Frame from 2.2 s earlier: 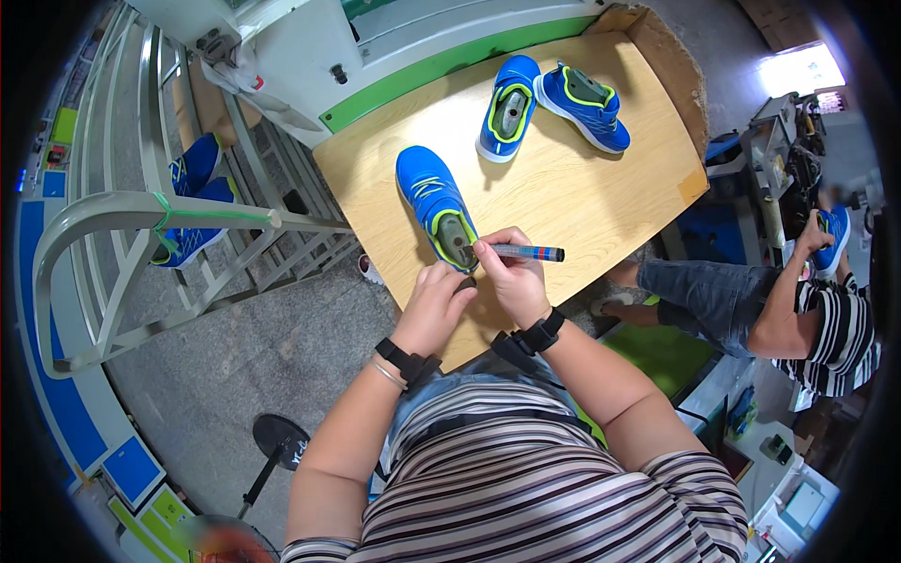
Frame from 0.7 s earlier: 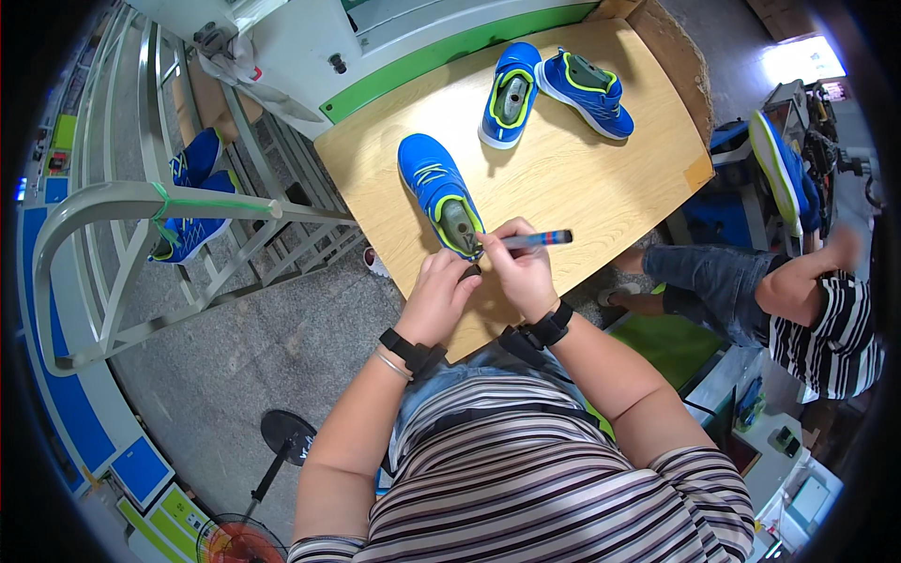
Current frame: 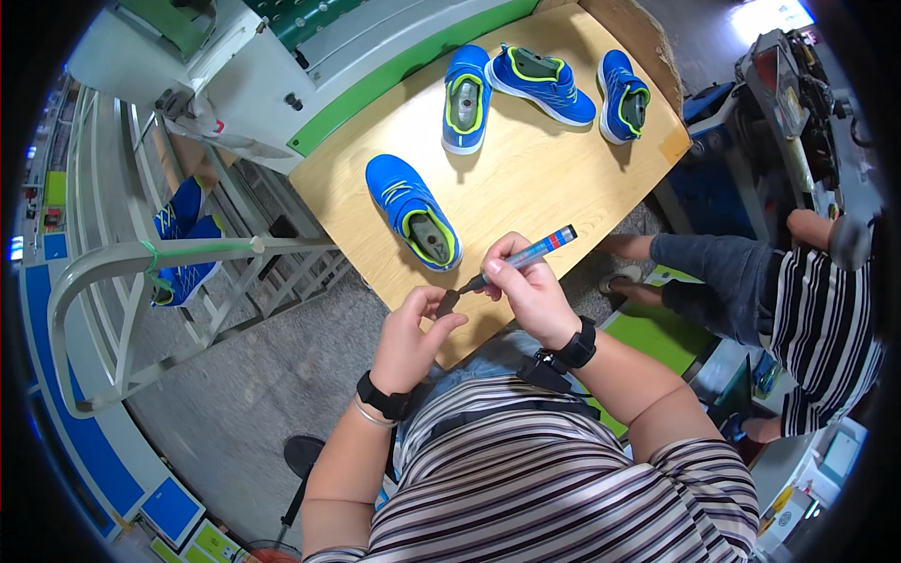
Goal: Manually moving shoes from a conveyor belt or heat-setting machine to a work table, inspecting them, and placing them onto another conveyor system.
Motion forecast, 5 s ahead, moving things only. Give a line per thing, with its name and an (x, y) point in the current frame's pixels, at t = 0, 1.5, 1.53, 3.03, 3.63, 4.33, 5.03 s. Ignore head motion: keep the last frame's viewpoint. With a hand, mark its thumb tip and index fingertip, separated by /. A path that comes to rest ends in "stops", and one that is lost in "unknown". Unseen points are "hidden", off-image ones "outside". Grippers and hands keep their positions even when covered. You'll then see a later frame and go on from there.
blue sneaker with lime trim: (541, 84) (541, 84) (541, 84) (541, 84) (541, 84) (470, 102) outside
blue sneaker with lime trim: (622, 96) (621, 105) (621, 109) outside stops
blue sneaker with lime trim: hidden hidden hidden (578, 109) (585, 133) (554, 211) (584, 179)
left hand: (463, 319)/(445, 297) (424, 80)/(429, 90) (443, 81)/(447, 85) (368, 130)/(330, 83) (583, 212)/(573, 128) (555, 261)/(541, 205) outside/(256, 3)
right hand: (486, 263)/(488, 264) (605, 122)/(643, 116) (603, 127)/(640, 121) (485, 143)/(490, 97) (581, 151)/(609, 160) (480, 106)/(499, 71) (591, 225)/(611, 192)

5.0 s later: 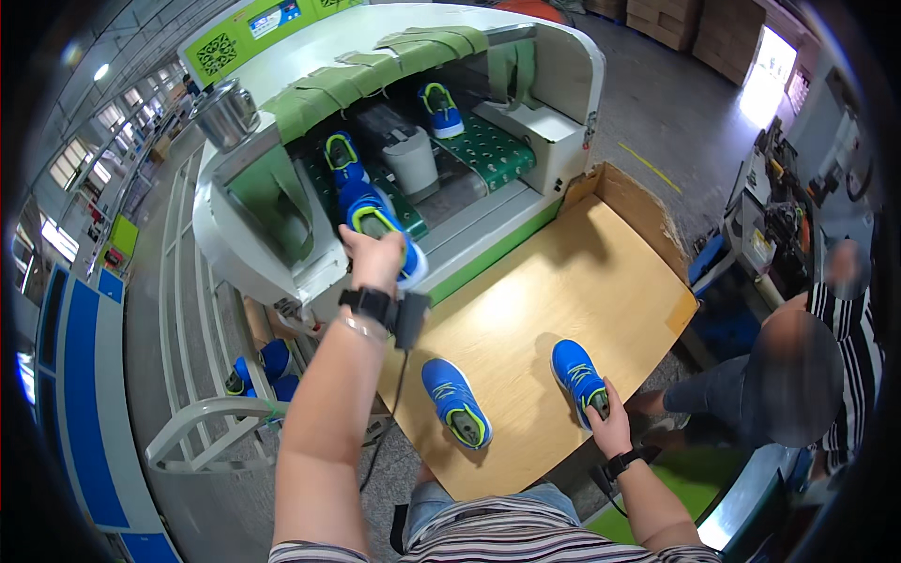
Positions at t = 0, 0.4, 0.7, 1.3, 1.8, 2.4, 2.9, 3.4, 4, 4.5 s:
blue sneaker with lime trim: (380, 229) (365, 220) stops
blue sneaker with lime trim: (580, 380) (532, 183) (477, 135) (431, 114) stops
blue sneaker with lime trim: hidden (695, 258) (695, 258) (695, 258) (483, 331) (509, 380) (508, 388) (517, 400) (515, 399) (602, 386)
left hand: (399, 235)/(345, 223) (417, 273)/(369, 236) (412, 380)/(393, 343) (427, 440)/(413, 417) (438, 461)/(418, 435) (462, 466)/(429, 413) (462, 463)/(429, 410) unknown
right hand: (591, 409)/(610, 379) (557, 212)/(574, 179) (486, 162)/(498, 122) (515, 324)/(520, 322) (510, 341)/(539, 317) (519, 397)/(540, 363) (519, 396)/(539, 364) (526, 408)/(547, 379) (527, 411)/(547, 383) (588, 413)/(614, 395)

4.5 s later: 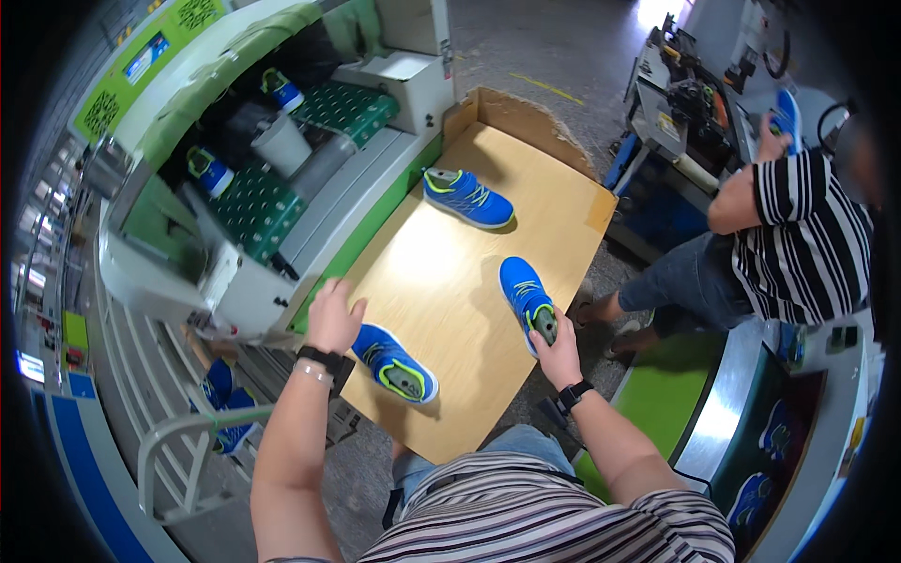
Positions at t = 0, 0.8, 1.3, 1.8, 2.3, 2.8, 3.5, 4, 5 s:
blue sneaker with lime trim: (529, 301) (537, 309) (531, 314) (517, 320) (519, 319) (520, 318) (525, 318) (520, 318) (331, 90)
blue sneaker with lime trim: (467, 197) (467, 197) (487, 304) (481, 339) (485, 344) (485, 344) (485, 344) (485, 344) (483, 336)
blue sneaker with lime trim: hidden hidden hidden (460, 255) (460, 255) (460, 255) (482, 214) (456, 219) (243, 179)
left hand: (362, 305)/(351, 286) (438, 223)/(437, 201) (491, 326)/(473, 315) (499, 358)/(455, 332) (455, 419)/(436, 385) (438, 434)/(421, 400) (493, 239)/(453, 222) (452, 238)/(444, 217) (369, 298)/(331, 268)
right hand: (535, 334)/(557, 308) (508, 338)/(536, 311) (512, 346)/(531, 326) (514, 352)/(541, 323) (519, 350)/(544, 322) (521, 353)/(547, 324) (521, 364)/(546, 336) (519, 359)/(542, 333) (471, 352)/(478, 299)

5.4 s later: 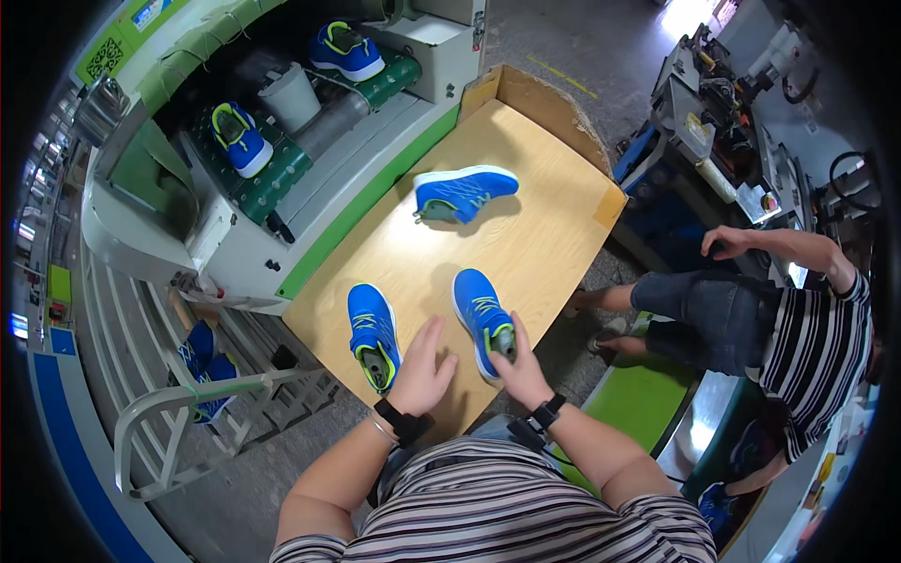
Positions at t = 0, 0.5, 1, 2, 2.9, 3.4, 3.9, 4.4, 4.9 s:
blue sneaker with lime trim: (484, 322) (530, 285) (538, 289) (341, 74) (287, 75) stops
blue sneaker with lime trim: (463, 194) (463, 194) (474, 259) (234, 161) (190, 161) stops
blue sneaker with lime trim: hidden hidden hidden (738, 146) (738, 146) (738, 146) (738, 146) (738, 146) (438, 188)
left hand: (452, 359)/(439, 319) (422, 229)/(426, 172) (469, 269)/(446, 288) (276, 164)/(223, 155) (463, 393)/(460, 346) (449, 389)/(455, 345) (445, 393)/(445, 348) (450, 397)/(450, 352) (462, 404)/(456, 355)
right hand: (490, 356)/(516, 314) (519, 325)/(552, 290) (521, 331)/(555, 297) (383, 92)/(404, 52) (487, 393)/(487, 332) unknown

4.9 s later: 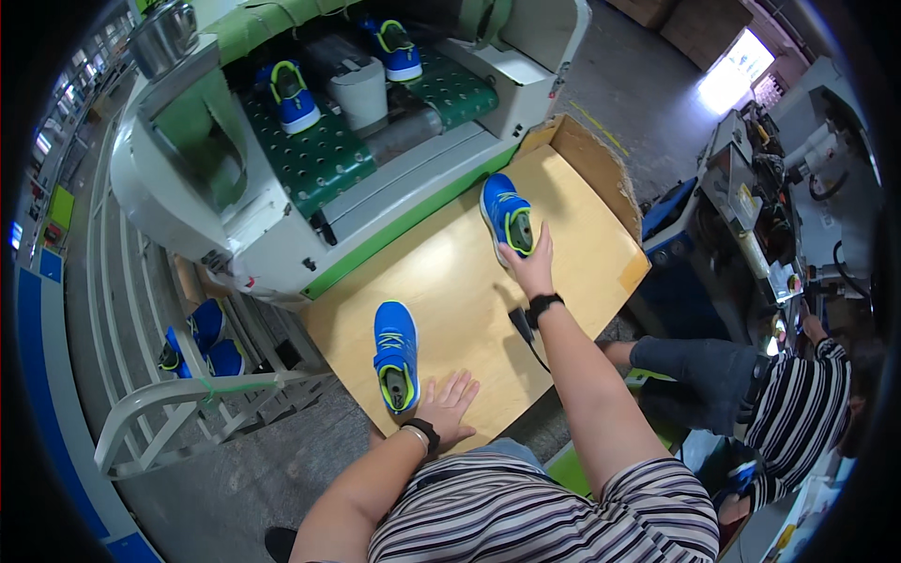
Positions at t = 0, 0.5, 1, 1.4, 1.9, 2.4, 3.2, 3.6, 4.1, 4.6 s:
blue sneaker with lime trim: (396, 358) (396, 358) (396, 358) (396, 358) (402, 356) (393, 348) (378, 331) (390, 329) stops
blue sneaker with lime trim: (507, 218) (493, 318) (494, 368) (495, 371) (498, 370) (512, 386) (481, 404) (479, 397) (495, 388) (497, 378)
right hand: (502, 246)/(547, 221) (492, 338)/(510, 307) (494, 374)/(517, 344) (493, 376)/(517, 345) (494, 375)/(518, 345) (513, 360)/(494, 348) (488, 359)/(470, 338) (487, 361)/(466, 340) (495, 369)/(470, 342) (498, 375)/(472, 346)

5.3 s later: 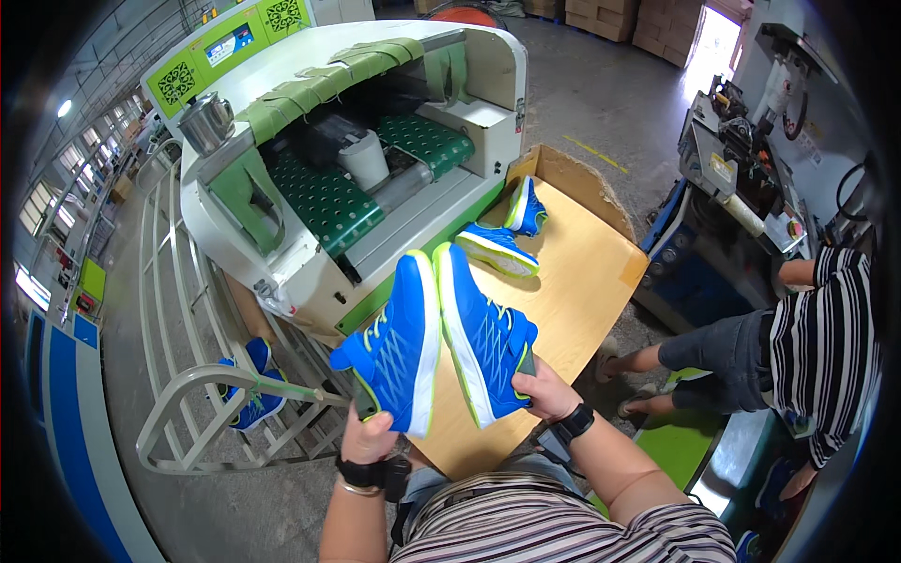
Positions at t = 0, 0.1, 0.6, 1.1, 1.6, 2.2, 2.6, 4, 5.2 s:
blue sneaker with lime trim: (396, 345) (387, 361) (384, 416) (392, 388) (407, 365) (402, 359) (402, 359) (402, 359) (418, 373)
blue sneaker with lime trim: (484, 335) (493, 344) (530, 375) (496, 358) (440, 338) (440, 338) (439, 331) (327, 198) (327, 198)
blue sneaker with lime trim: (497, 249) (497, 249) (497, 249) (497, 249) (476, 241) (535, 315) (543, 307) hidden hidden
blue sneaker with lime trim: hidden hidden hidden hidden hidden (682, 251) (682, 251) (487, 321) (487, 342)
left hand: (388, 415)/(386, 361) (374, 430)/(375, 370) (338, 457)/(343, 399) (379, 415)/(361, 379) (437, 408)/(390, 385) (447, 393)/(419, 360) (457, 365)/(430, 328) (388, 409)/(364, 392) (449, 404)/(393, 379)
right hand: (514, 375)/(491, 343) (531, 383)/(506, 346) (581, 391)/(555, 347) (527, 377)/(518, 336) (501, 278)/(513, 250) (567, 325)/(564, 313) (514, 353)/(556, 327) (505, 332)/(510, 291) (492, 378)/(512, 336)

